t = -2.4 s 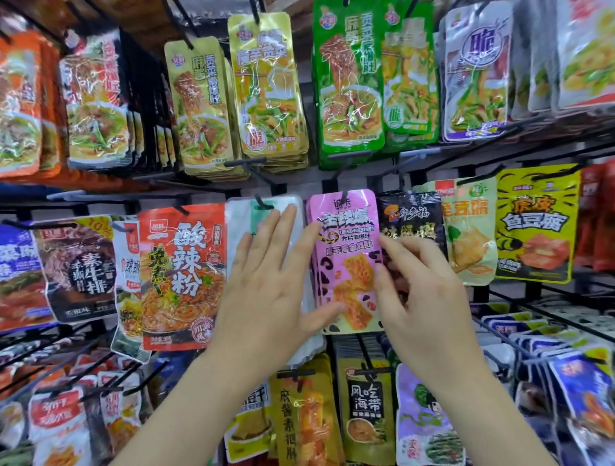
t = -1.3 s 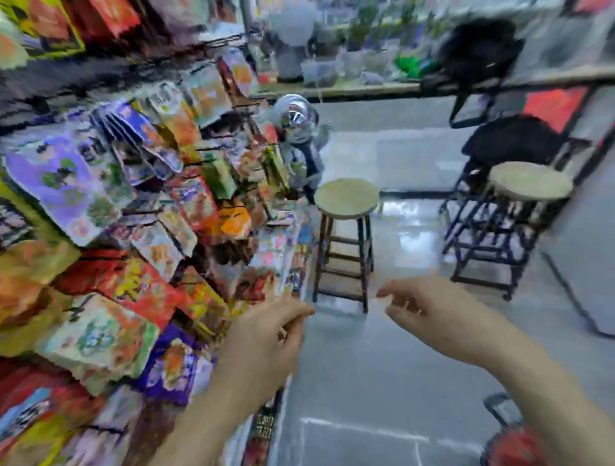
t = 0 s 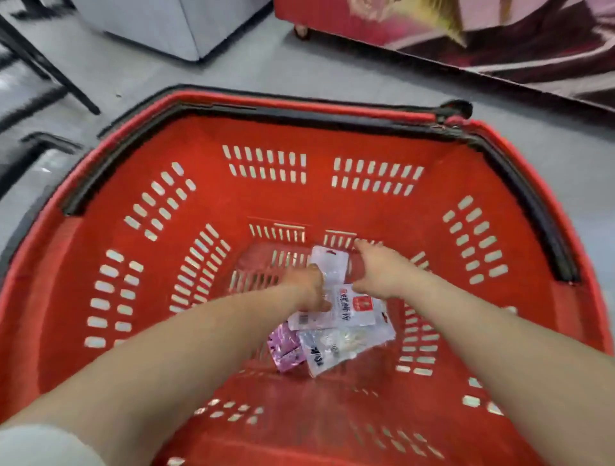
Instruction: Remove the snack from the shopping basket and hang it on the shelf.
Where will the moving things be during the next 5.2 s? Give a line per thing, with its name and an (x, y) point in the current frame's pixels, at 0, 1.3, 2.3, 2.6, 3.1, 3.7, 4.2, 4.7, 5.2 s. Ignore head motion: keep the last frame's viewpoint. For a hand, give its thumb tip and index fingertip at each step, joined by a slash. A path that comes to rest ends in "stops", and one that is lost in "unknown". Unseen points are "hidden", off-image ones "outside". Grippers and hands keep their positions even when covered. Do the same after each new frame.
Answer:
pink snack packet: (285, 347) (321, 280) (313, 274) (306, 112) hidden hidden hidden hidden hidden
translucent snack packet with green label: (344, 344) (319, 313) (356, 274) (422, 135) hidden hidden hidden hidden hidden
white noodle snack packet with red logo: (341, 307) (339, 350) (410, 285) (524, 207) hidden hidden hidden hidden hidden
left hand: (327, 301)/(311, 285) (317, 293)/(312, 277) (322, 259)/(325, 231) (296, 141)/(304, 154) unknown
right hand: (348, 288)/(353, 249) (357, 345)/(341, 329) (384, 264)/(376, 235) (489, 169)/(480, 166) unknown

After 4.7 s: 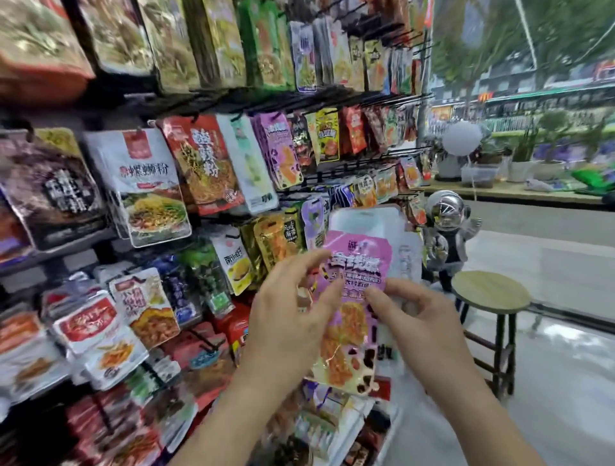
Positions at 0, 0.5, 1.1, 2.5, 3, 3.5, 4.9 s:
pink snack packet: (350, 312) (341, 230) (302, 146) (309, 112) stops
translucent snack packet with green label: (382, 279) (375, 221) (381, 150) (324, 127) (336, 141) (304, 138) (296, 118)
translucent snack packet with green label: hidden hidden hidden (330, 152) (290, 147) (263, 172) (296, 148)
white noodle snack packet with red logo: (408, 274) (381, 275) (367, 157) (345, 183) (332, 182) (318, 171) (311, 181)
left hand: (349, 279)/(342, 252) (335, 195)/(335, 196) (282, 107)/(276, 103) (301, 165)/(305, 151) (327, 203)/(320, 176) (258, 111)/(255, 106) (307, 168)/(301, 146)
right hand: (363, 289)/(359, 299) (343, 229)/(343, 242) (350, 181)/(350, 171) (342, 168)/(336, 162) (318, 161)/(326, 180) (295, 159)/(299, 159) (310, 156)/(306, 142)

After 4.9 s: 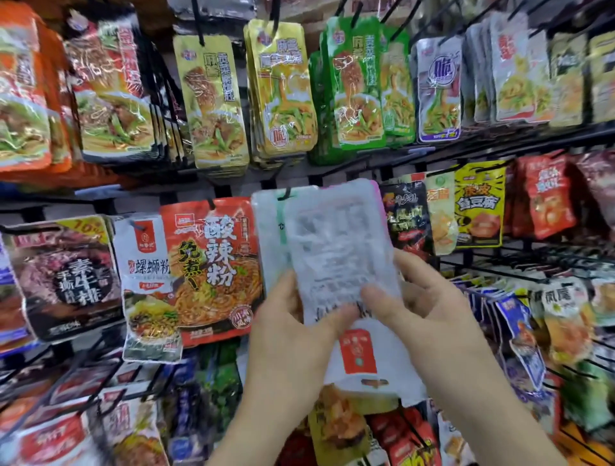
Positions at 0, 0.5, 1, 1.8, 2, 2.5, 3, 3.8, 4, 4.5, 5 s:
translucent snack packet with green label: (341, 264) (383, 303) (387, 265) (343, 295) (335, 320) (329, 336) (305, 265) (302, 268) (296, 257) stops
white noodle snack packet with red logo: (357, 341) (313, 343) (268, 344) (233, 355) (227, 425) (237, 397) (227, 330) (235, 336) (248, 328) (268, 352) (199, 347)
right hand: (367, 286)/(366, 253) (390, 287)/(387, 250) (351, 370)/(402, 239) (344, 310)/(373, 396) (338, 320)/(400, 426) (327, 337)/(401, 398) (312, 190)/(319, 216) (303, 207)/(336, 211) (298, 222)/(310, 245) (278, 300)/(268, 289) (210, 303)/(192, 260)

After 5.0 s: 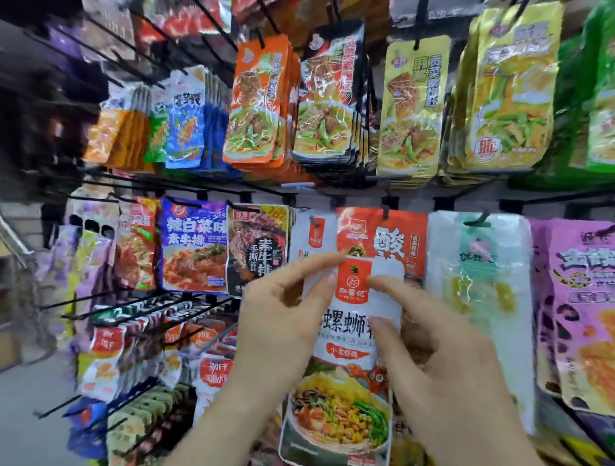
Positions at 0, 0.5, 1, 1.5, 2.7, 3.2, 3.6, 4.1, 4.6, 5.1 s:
white noodle snack packet with red logo: (344, 360) (297, 292) (295, 286) (317, 284) (313, 288) (305, 277) stops
left hand: (338, 275)/(353, 259) (301, 213)/(305, 198) (300, 224)/(304, 197) (322, 253)/(316, 197) (337, 222)/(338, 218) (306, 230)/(309, 200) (386, 321)/(400, 253) (428, 343)/(428, 267) (508, 392)/(515, 306) (485, 380)/(470, 306)
right hand: (368, 321)/(360, 270) (305, 242)/(312, 209) (302, 235)/(303, 202) (333, 266)/(330, 232) (337, 248)/(373, 212) (363, 262)/(364, 219) (429, 270)/(461, 227) (484, 292)/(529, 245) (546, 313)/outside (567, 343)/(594, 291)

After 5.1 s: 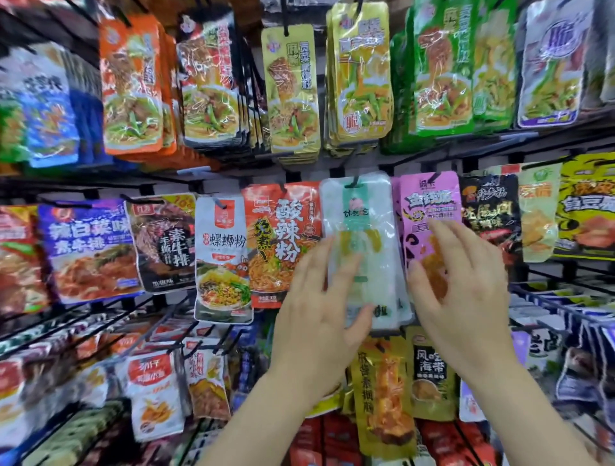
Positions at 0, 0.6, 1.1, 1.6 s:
left hand: (370, 301)/(355, 251) (361, 319)/(337, 266) (366, 324)/(340, 278) (309, 298)/(294, 263)
right hand: (414, 261)/(427, 222) (385, 303)/(390, 279) (381, 298)/(390, 260) (405, 315)/(405, 295)

